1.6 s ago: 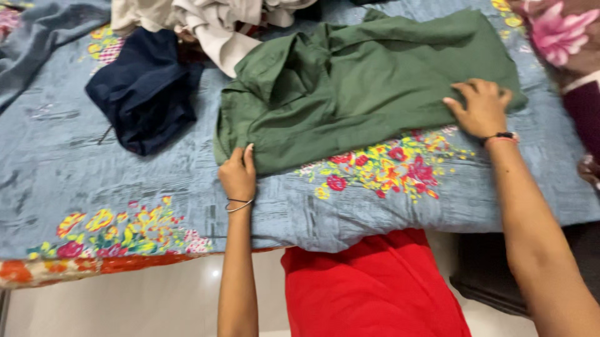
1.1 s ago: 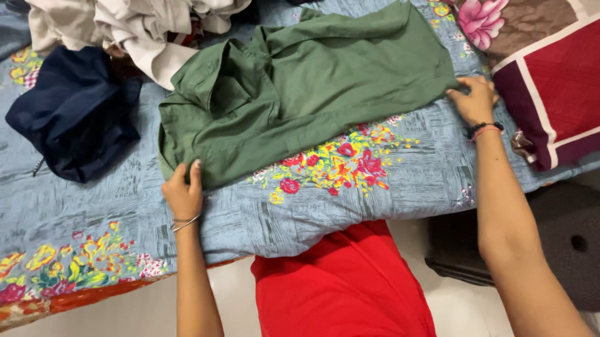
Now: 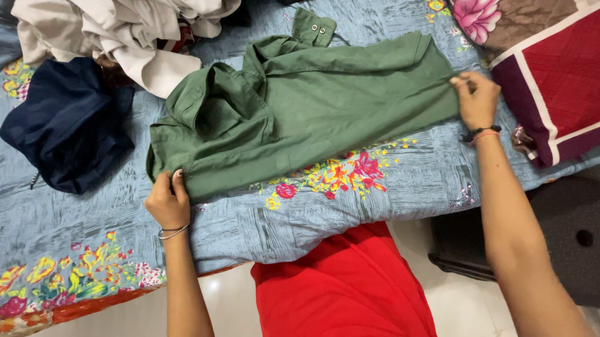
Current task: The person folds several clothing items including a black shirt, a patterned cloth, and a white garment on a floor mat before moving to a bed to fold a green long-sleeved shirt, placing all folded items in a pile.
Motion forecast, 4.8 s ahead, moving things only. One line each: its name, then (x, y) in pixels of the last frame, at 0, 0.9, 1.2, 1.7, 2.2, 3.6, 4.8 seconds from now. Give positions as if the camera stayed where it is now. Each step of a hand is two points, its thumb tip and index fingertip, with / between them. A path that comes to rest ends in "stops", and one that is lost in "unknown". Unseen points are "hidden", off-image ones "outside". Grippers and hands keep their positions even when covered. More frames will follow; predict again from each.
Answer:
green long-sleeved shirt: (300, 112) (339, 58) (368, 41) (354, 36) (345, 36) (289, 91) (258, 169)
left hand: (178, 171)/(173, 176) (194, 93)/(186, 98) (216, 87)/(194, 75) (216, 90)/(179, 57) (207, 80)/(187, 69) (200, 120)/(203, 114) (200, 174)/(188, 176)
right hand: (456, 80)/(461, 76) (469, 57)/(469, 46) (321, 30)/outside outside outside (440, 75)/(449, 50) (366, 145)/(372, 112)

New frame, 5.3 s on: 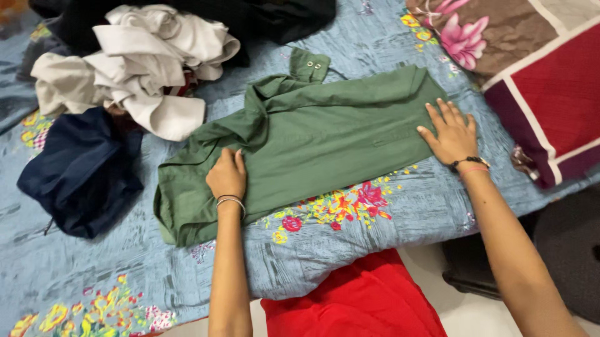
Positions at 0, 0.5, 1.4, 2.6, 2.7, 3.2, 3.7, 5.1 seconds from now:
green long-sleeved shirt: (305, 150) (352, 95) (369, 61) (399, 47) (400, 47) (394, 54) (372, 58) (342, 77)
left hand: (239, 151)/(233, 157) (278, 91)/(255, 75) (304, 63)/(278, 58) (260, 39)/(254, 33) (252, 29)/(250, 30) (245, 28)/(232, 11) (302, 60)/(294, 47) (269, 65)/(267, 66)
right hand: (420, 131)/(429, 105) (348, 72)/(344, 47) outside (351, 47)/(348, 45) (347, 39)/(339, 38) (301, 96)/(302, 100) (320, 54)/(313, 52) (465, 25)/outside

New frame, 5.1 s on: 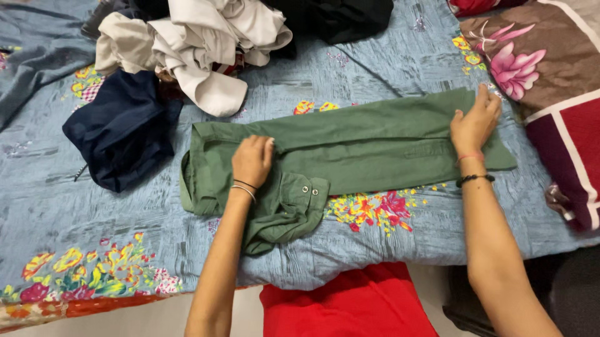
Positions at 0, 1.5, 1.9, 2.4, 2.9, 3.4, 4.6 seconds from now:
green long-sleeved shirt: (342, 154) (347, 155) (369, 146) (377, 143) (388, 162) (363, 165) (325, 168)
left hand: (272, 141)/(269, 141) (271, 170)/(260, 162) (285, 158)/(276, 142) (286, 161)/(292, 142) (278, 149)/(273, 145) (290, 140)/(283, 135) (263, 172)/(263, 163)
right hand: (457, 114)/(479, 87) (461, 134)/(457, 129) (407, 168)/(405, 147) (294, 197)/(289, 188) (365, 112)/(366, 102) (364, 139)/(384, 117) (426, 96)/(414, 96)

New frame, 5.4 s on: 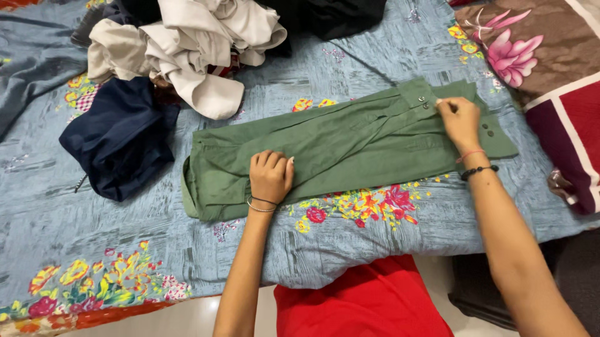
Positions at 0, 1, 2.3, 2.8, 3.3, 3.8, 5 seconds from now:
green long-sleeved shirt: (342, 150) (359, 137) (365, 141) (358, 144) (353, 142) (331, 175) (283, 283)
left hand: (293, 160)/(287, 161) (295, 147)/(277, 123) (213, 120)/(205, 115) (252, 133)/(236, 116) (291, 150)/(295, 136) (307, 177)/(303, 160) (375, 222)/(373, 210)
right hand: (440, 101)/(442, 101) (347, 174)/(336, 154) (279, 181)/(266, 157) (279, 184)/(265, 160) (284, 185)/(286, 170) (332, 169)/(335, 145) (418, 220)/(438, 208)

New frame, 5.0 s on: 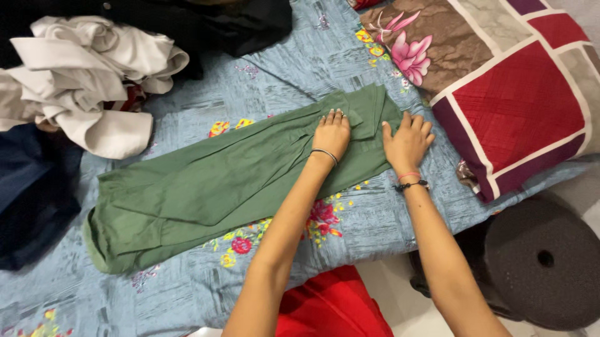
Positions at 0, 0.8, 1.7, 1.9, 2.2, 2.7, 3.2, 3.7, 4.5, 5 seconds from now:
green long-sleeved shirt: (248, 178) (254, 183) (245, 97) (259, 49) outside outside outside outside outside outside
left hand: (344, 126)/(343, 115) (365, 114)/(356, 109) (339, 38)/(336, 45) outside/(314, 5) outside outside outside outside outside outside
right hand: (385, 124)/(407, 112) (379, 129)/(403, 121) (320, 69)/(322, 49) (293, 36)/(298, 3) outside outside outside outside outside outside

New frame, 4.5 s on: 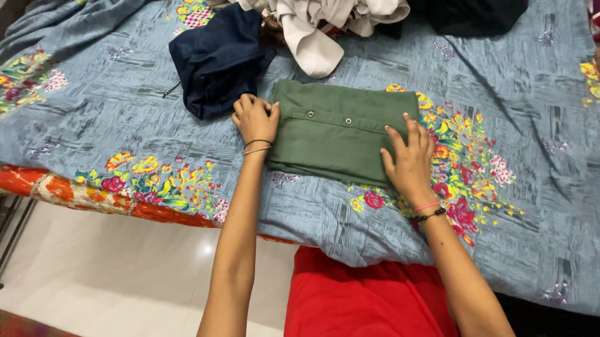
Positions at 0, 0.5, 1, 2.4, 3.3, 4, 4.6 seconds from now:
green long-sleeved shirt: (337, 133) (340, 140) (335, 151) (331, 144) (384, 166) (373, 157) (383, 159)
left hand: (278, 106)/(269, 111) (279, 111)/(269, 113) (309, 126)/(309, 107) (264, 117)/(250, 114) (342, 198)/(341, 167) (313, 189)/(324, 167) (356, 155)/(353, 136)
right hand: (384, 152)/(389, 128) (372, 153)/(375, 131) (356, 139)/(363, 117) (398, 136)/(407, 123) (456, 185)/(473, 171) (451, 197)/(446, 181) (415, 155)/(424, 137)

